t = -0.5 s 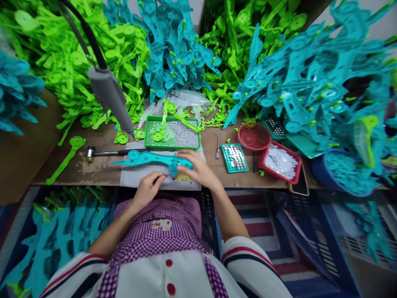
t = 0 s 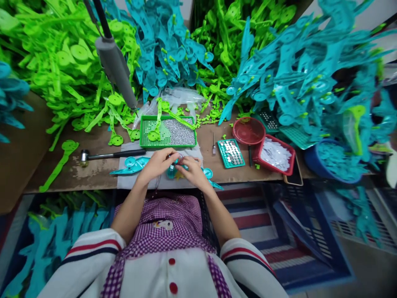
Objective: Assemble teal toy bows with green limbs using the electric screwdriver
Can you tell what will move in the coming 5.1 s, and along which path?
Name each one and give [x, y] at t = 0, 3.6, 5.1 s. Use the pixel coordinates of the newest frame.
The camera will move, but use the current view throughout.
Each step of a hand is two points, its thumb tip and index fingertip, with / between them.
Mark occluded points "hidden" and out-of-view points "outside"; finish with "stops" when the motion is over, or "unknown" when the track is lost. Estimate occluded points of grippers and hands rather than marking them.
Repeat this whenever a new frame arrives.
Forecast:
teal toy bow body: [170, 170] [179, 166] [176, 165]
left hand: [177, 156]/[177, 159] [151, 159]/[144, 156] [195, 150]/[195, 152]
right hand: [174, 166]/[175, 168] [244, 177]/[239, 176] [200, 155]/[197, 155]

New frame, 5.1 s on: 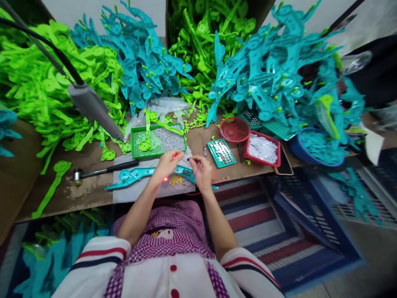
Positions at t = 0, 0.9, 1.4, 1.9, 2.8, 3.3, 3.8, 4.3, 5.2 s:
left hand: [183, 155]/[184, 157] [160, 171]/[156, 155] [146, 174]/[145, 158] [158, 182]/[152, 177] [156, 169]/[151, 176] [160, 173]/[159, 174] [159, 172]/[157, 172] [160, 171]/[154, 172] [161, 174]/[152, 173]
right hand: [189, 159]/[187, 160] [194, 176]/[190, 160] [179, 162]/[175, 164] [247, 157]/[244, 147] [198, 163]/[194, 162] [182, 176]/[179, 177] [175, 167]/[174, 172] [170, 173]/[172, 173] [169, 174]/[170, 174]

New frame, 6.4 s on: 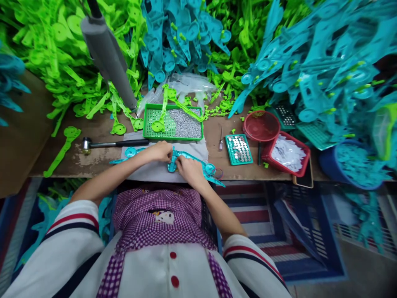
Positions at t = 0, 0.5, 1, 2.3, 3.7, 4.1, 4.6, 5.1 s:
left hand: [167, 161]/[168, 162] [169, 156]/[170, 159] [166, 157]/[167, 159] [148, 154]/[148, 155] [111, 151]/[110, 152] [66, 141]/[69, 153] [95, 155]/[92, 151] [95, 160]/[101, 159]
right hand: [176, 160]/[178, 160] [178, 164]/[176, 162] [176, 159]/[175, 156] [176, 163]/[171, 162] [175, 156]/[177, 157] [170, 162]/[173, 161] [174, 160]/[179, 164] [165, 147]/[165, 148]

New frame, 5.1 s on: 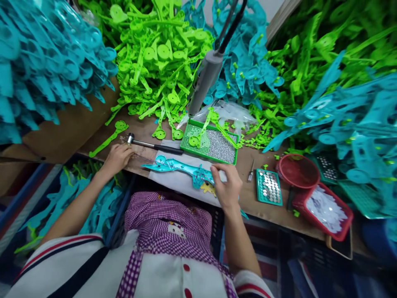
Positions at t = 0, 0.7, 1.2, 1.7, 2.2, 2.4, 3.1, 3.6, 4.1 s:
green toy bow limb: [160, 128] [160, 128] [160, 128] [156, 144] [161, 166] [155, 157] [153, 155] [150, 156] [150, 160]
small black-handled hammer: [153, 146] [156, 140] [153, 135] stops
left hand: [132, 154]/[136, 155] [153, 138]/[157, 135] [152, 147]/[155, 143] [151, 161]/[152, 163] [148, 171]/[149, 165] [147, 177]/[149, 172] [146, 180]/[149, 175] [147, 181]/[149, 176] [148, 183]/[150, 176]
right hand: [206, 164]/[203, 163] [171, 134]/[172, 128] [182, 142]/[182, 138] [155, 147]/[157, 140] [171, 185]/[157, 171] [165, 174]/[151, 165] [165, 171]/[150, 166] [163, 174]/[150, 168] [159, 180]/[151, 166]

